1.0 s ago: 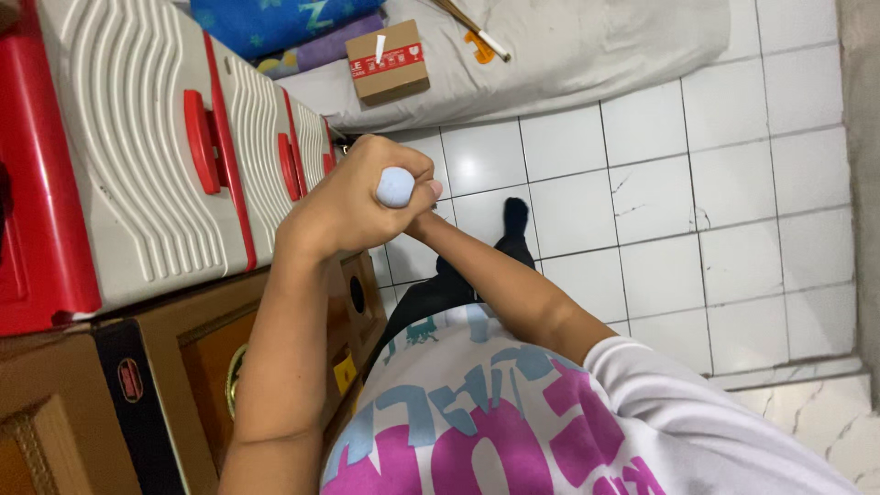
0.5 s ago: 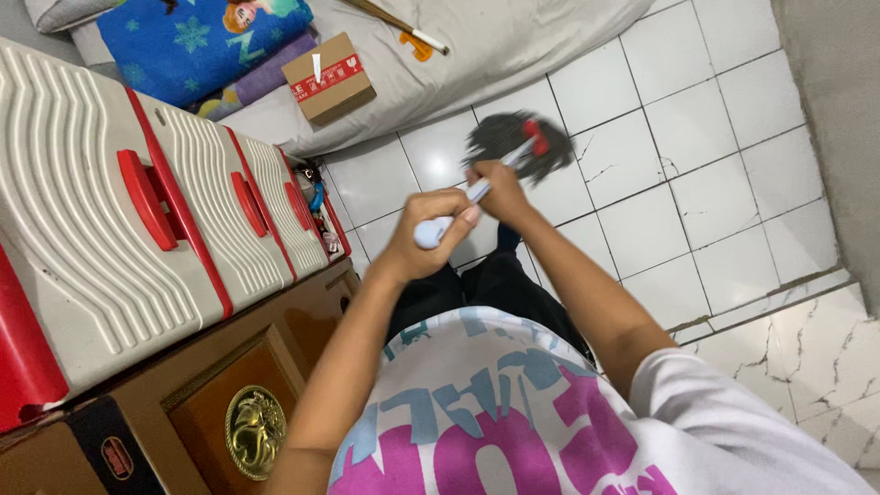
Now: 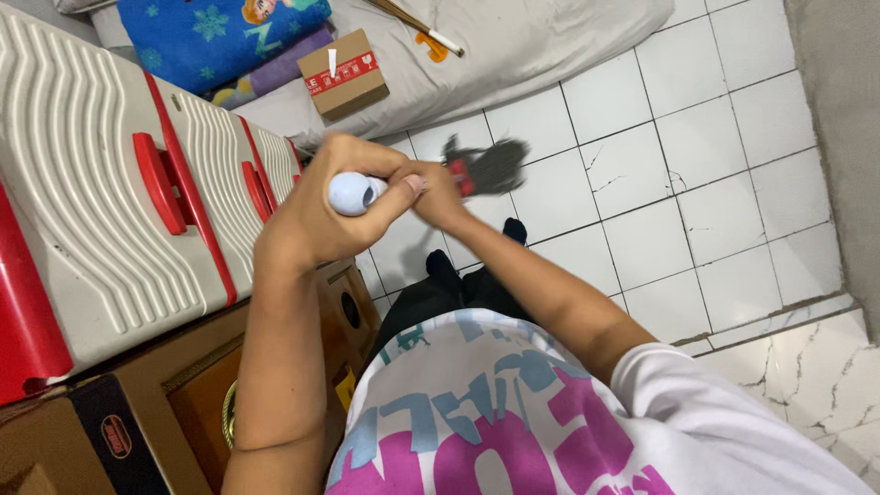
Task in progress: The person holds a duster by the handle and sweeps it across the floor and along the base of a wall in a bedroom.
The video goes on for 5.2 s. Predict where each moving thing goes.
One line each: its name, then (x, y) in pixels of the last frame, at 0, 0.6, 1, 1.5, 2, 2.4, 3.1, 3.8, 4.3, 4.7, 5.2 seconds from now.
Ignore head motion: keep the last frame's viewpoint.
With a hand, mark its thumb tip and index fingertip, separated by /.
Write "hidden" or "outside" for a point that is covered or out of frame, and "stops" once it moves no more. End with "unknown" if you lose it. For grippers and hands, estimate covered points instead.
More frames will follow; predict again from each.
string mop with pale blue handle: (377, 190) (412, 212) (500, 182) (407, 201) (434, 228) (497, 190) (429, 199) (483, 202) (398, 216) (512, 292) (574, 277)
left hand: (415, 190)/(385, 213) (460, 215)/(431, 225) (484, 208)/(475, 219) (443, 208)/(430, 213) (477, 226)/(445, 234) (484, 217)/(471, 227) (473, 216)/(422, 226) (456, 216)/(450, 231) (429, 231)/(412, 244) (591, 317)/(562, 322) (592, 340)/(580, 344)
right hand: (399, 187)/(405, 184) (399, 207)/(400, 189) (487, 168)/(498, 178) (375, 199)/(370, 186) (442, 198)/(448, 187) (484, 177)/(492, 187) (382, 213)/(383, 202) (477, 186)/(484, 194) (357, 266)/(348, 239) (474, 267)/(470, 253) (542, 248)/(551, 252)

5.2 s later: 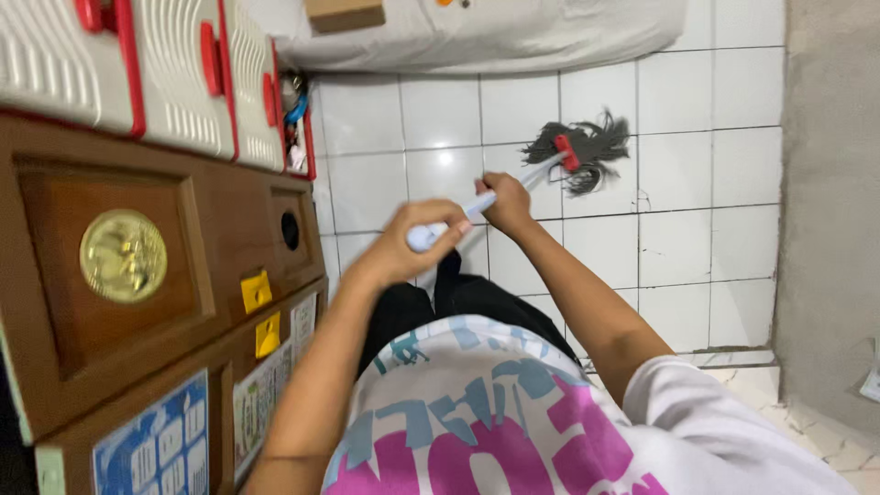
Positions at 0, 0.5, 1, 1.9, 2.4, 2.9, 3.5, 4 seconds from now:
string mop with pale blue handle: (487, 199) (419, 233) (490, 202) (441, 221) (476, 218) (447, 215) (406, 246) (481, 226)
left hand: (467, 226)/(457, 233) (441, 240)/(429, 239) (486, 231)/(471, 241) (467, 230)/(445, 234) (483, 246)/(453, 254) (427, 229)/(411, 244) (438, 255)/(402, 265) (474, 275)/(456, 281)
right hand: (475, 184)/(483, 193) (346, 210)/(346, 212) (471, 195)/(480, 197) (363, 225)/(356, 214) (454, 215)/(459, 210) (435, 201)/(442, 206) (355, 244)/(350, 232) (466, 206)/(476, 210)

